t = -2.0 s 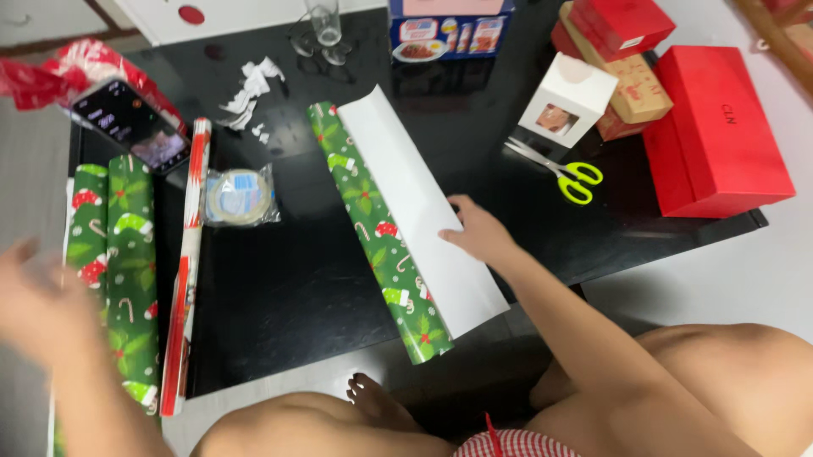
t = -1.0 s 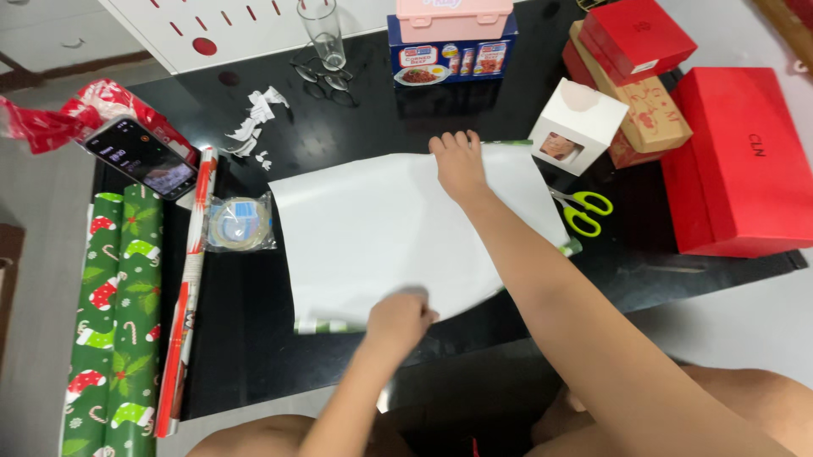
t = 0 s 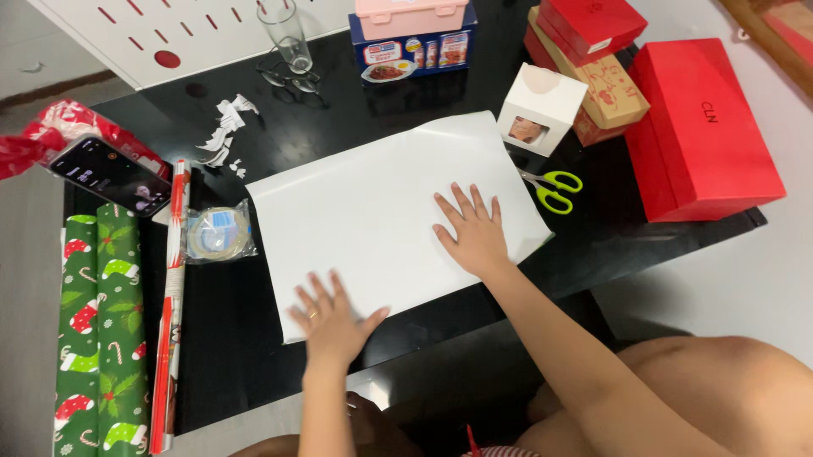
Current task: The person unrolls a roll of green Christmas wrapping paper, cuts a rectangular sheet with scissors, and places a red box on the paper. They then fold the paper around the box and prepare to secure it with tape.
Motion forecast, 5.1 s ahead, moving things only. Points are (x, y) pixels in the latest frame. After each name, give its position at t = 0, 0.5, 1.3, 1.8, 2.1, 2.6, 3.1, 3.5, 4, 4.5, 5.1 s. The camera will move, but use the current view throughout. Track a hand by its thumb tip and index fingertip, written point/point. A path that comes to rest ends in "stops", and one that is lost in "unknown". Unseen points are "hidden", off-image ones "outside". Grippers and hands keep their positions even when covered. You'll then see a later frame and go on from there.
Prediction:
small red gift box: (592, 20) (592, 20) outside (389, 207) (394, 213) stops
left hand: (390, 303)/(334, 270) (443, 273)/(394, 229) (445, 278)/(394, 235) (422, 283)/(375, 256) (422, 285)/(361, 261) (353, 242)/(333, 239) (362, 244)/(354, 229) (365, 246)/(355, 231) (363, 243)/(353, 229) (365, 243)/(356, 229) (355, 238)/(340, 228)
right hand: (437, 229)/(438, 197) (557, 96)/(571, 80) outside (418, 188)/(421, 174) (417, 191)/(418, 176) (449, 195)/(449, 181) (440, 210)/(427, 194) (436, 213)/(426, 195) (436, 216)/(426, 197) (435, 216)/(427, 199) (439, 212)/(435, 191)

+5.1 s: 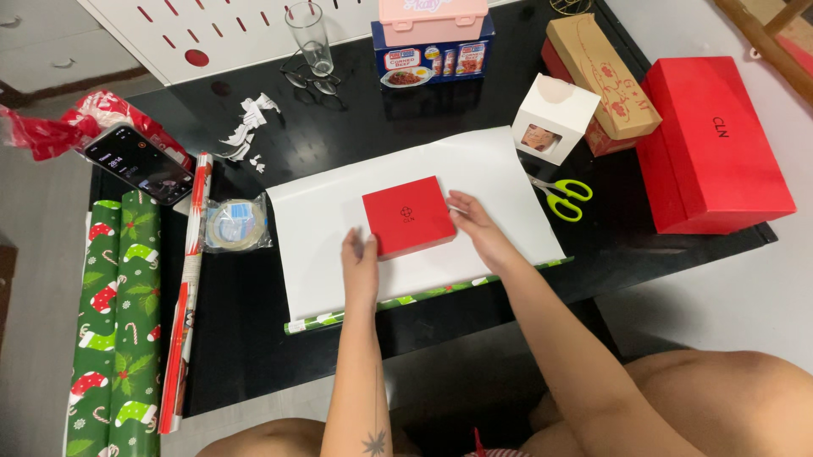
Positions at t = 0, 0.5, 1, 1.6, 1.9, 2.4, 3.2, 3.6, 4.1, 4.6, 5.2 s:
small red gift box: (409, 217) (411, 218) (414, 219) (414, 207) (416, 195) (405, 215) stops
left hand: (370, 234)/(356, 225) (391, 199)/(383, 183) (395, 203)/(392, 190) (404, 207)/(403, 192) (420, 211)/(407, 192) (381, 246)/(357, 221) (415, 237)/(397, 195) (413, 235)/(395, 195) (359, 241)/(351, 243) (300, 255)/(291, 254) (426, 256)/(413, 229)
right hand: (454, 213)/(451, 194) (444, 293)/(441, 271) (446, 291)/(444, 272) (430, 239)/(435, 234) (426, 224)/(430, 213) (423, 225)/(415, 199) (447, 208)/(455, 206) (425, 233)/(416, 208) (420, 248)/(411, 215) (422, 246)/(414, 215) (435, 242)/(427, 209)

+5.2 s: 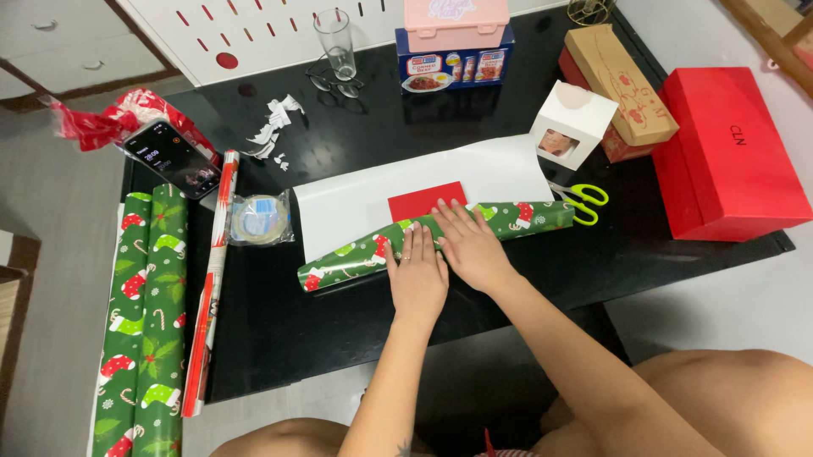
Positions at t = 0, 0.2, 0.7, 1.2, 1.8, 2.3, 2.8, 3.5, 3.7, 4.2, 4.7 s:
clear plastic tape packet with blue label: (260, 218) (260, 218) (260, 218) (260, 218) (263, 190) (322, 168) (392, 194) (381, 186) (343, 177) stops
scissors with lime green handles: (572, 197) (572, 197) (572, 197) (572, 197) (572, 197) (560, 201) (527, 143) (492, 147) (477, 192) (430, 222) (429, 222)
roll of clear tape: (260, 218) (260, 218) (260, 218) (260, 218) (263, 190) (323, 168) (393, 197) (383, 186) (341, 180) stops
left hand: (436, 254)/(424, 228) (437, 254)/(420, 228) (448, 254)/(417, 224) (333, 216)/(323, 206) (249, 202)/(239, 195) (285, 176)/(293, 171) (364, 180)/(360, 179) (375, 190)/(375, 178) (342, 185)/(339, 168) (344, 180)/(341, 162) (346, 179)/(344, 163)
right hand: (445, 240)/(438, 209) (460, 227)/(460, 195) (413, 198)/(416, 196) (434, 233)/(422, 220) (428, 236)/(419, 218) (576, 215)/(575, 192) (523, 186)/(529, 151) (458, 163)/(479, 148) (464, 210)/(461, 191) (416, 257)/(429, 227) (415, 247)/(421, 223)

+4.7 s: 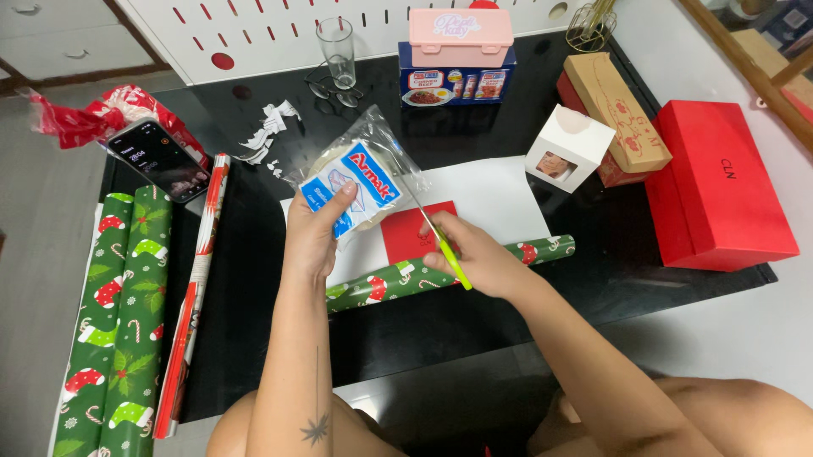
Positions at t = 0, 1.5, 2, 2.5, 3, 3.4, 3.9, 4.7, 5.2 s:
clear plastic tape packet with blue label: (356, 182) (262, 201) (237, 204) (269, 185) (301, 189) (308, 191) (241, 239) (230, 253) (230, 253)
scissors with lime green handles: (437, 234) (378, 146) (337, 156) (365, 148) stops
roll of clear tape: (353, 185) (262, 202) (236, 205) (268, 186) (302, 189) (313, 191) (336, 170) (359, 175) (379, 199)
strip of clear plastic: hidden (351, 134) (296, 150) (277, 152) stops
left hand: (353, 185)/(350, 169) (252, 210)/(251, 200) (230, 214)/(222, 203) (244, 196)/(252, 186) (274, 188)/(286, 181) (260, 194)/(266, 175) (209, 262)/(209, 248) (341, 203)/(325, 173) (367, 223)/(350, 184)
right hand: (420, 258)/(425, 234) (396, 167)/(389, 146) (366, 172)/(349, 150) (383, 158)/(371, 144) (330, 175)/(325, 176) (332, 179)/(332, 181) (359, 165)/(360, 170) (395, 173)/(392, 154) (391, 220)/(393, 195)

